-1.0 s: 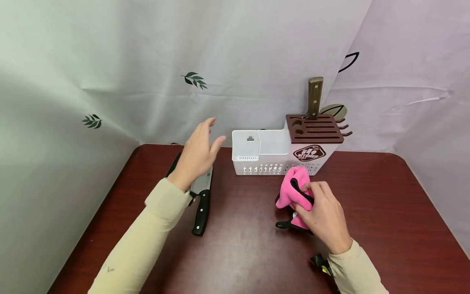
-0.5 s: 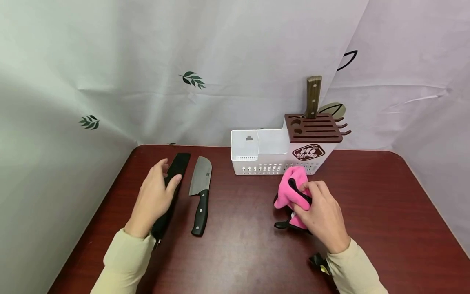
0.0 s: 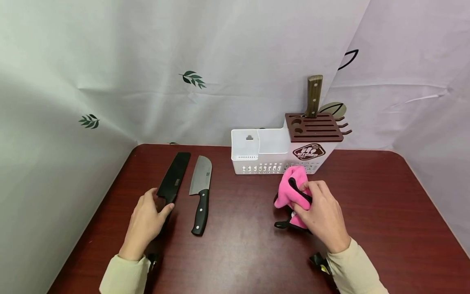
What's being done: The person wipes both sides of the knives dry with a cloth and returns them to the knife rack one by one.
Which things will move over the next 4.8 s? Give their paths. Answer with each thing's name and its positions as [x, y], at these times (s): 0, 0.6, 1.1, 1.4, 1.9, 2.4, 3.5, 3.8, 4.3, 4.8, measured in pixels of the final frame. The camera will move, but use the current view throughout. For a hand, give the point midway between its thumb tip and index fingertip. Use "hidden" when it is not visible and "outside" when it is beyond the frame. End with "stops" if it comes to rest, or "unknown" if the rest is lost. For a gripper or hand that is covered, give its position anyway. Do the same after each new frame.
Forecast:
pink cloth with black loop: [293, 189] [293, 189] [293, 189] [294, 189] [297, 185] [293, 184] [263, 209] [262, 209] [261, 207] [275, 194]
all-black kitchen knife: [171, 187] [171, 187] [171, 186] [170, 184] [179, 174] [211, 176] [262, 197] [265, 200] [266, 205] [263, 204]
left hand: [157, 198] [160, 211] [159, 209] [158, 206] [168, 199] [195, 206] [232, 230] [234, 232] stops
right hand: [296, 199] [296, 199] [297, 198] [297, 196] [302, 192] [301, 193] [269, 220] [263, 223] [260, 217] [276, 200]

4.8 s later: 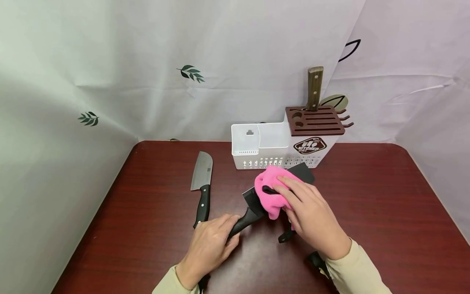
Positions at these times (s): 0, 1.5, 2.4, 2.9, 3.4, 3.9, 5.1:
pink cloth with black loop: [276, 189] [279, 194] [262, 205] [264, 198] [277, 187] [294, 176] [307, 171]
all-black kitchen knife: [264, 199] [254, 190] [257, 189] [260, 191] [259, 193] [260, 193] [250, 188]
left hand: [236, 228] [230, 221] [231, 222] [232, 224] [232, 224] [230, 224] [223, 217]
right hand: [277, 196] [282, 203] [261, 217] [267, 207] [283, 193] [300, 181] [315, 179]

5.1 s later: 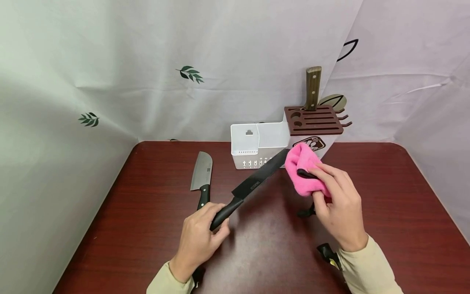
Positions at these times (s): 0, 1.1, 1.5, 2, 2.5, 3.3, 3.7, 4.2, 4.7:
pink cloth with black loop: [305, 170] [269, 192] [262, 199] [261, 202] [267, 196] [289, 175] [298, 169] [295, 175] [281, 191]
all-black kitchen knife: [249, 187] [251, 189] [253, 189] [254, 191] [256, 192] [256, 197] [256, 197] [251, 192] [248, 190]
right hand: [314, 178] [277, 202] [261, 215] [256, 218] [261, 208] [286, 187] [296, 181] [290, 188] [276, 203]

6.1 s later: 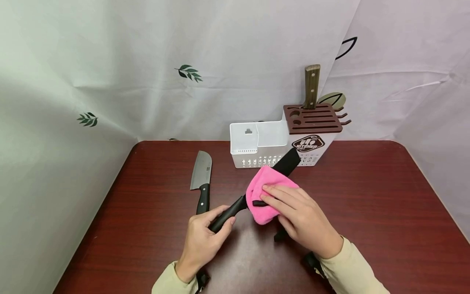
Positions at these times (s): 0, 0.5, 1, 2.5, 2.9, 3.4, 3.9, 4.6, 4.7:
pink cloth with black loop: [269, 194] [284, 178] [294, 170] [300, 173] [300, 174] [299, 175] [298, 176] [298, 176] hidden
all-black kitchen knife: [256, 193] [258, 197] [257, 198] [242, 184] [236, 176] [227, 153] [245, 118] [272, 80] hidden
left hand: [231, 216] [231, 219] [229, 218] [209, 208] [197, 198] [180, 169] [201, 123] [237, 67] unknown
right hand: [269, 204] [284, 188] [294, 181] [303, 180] stops

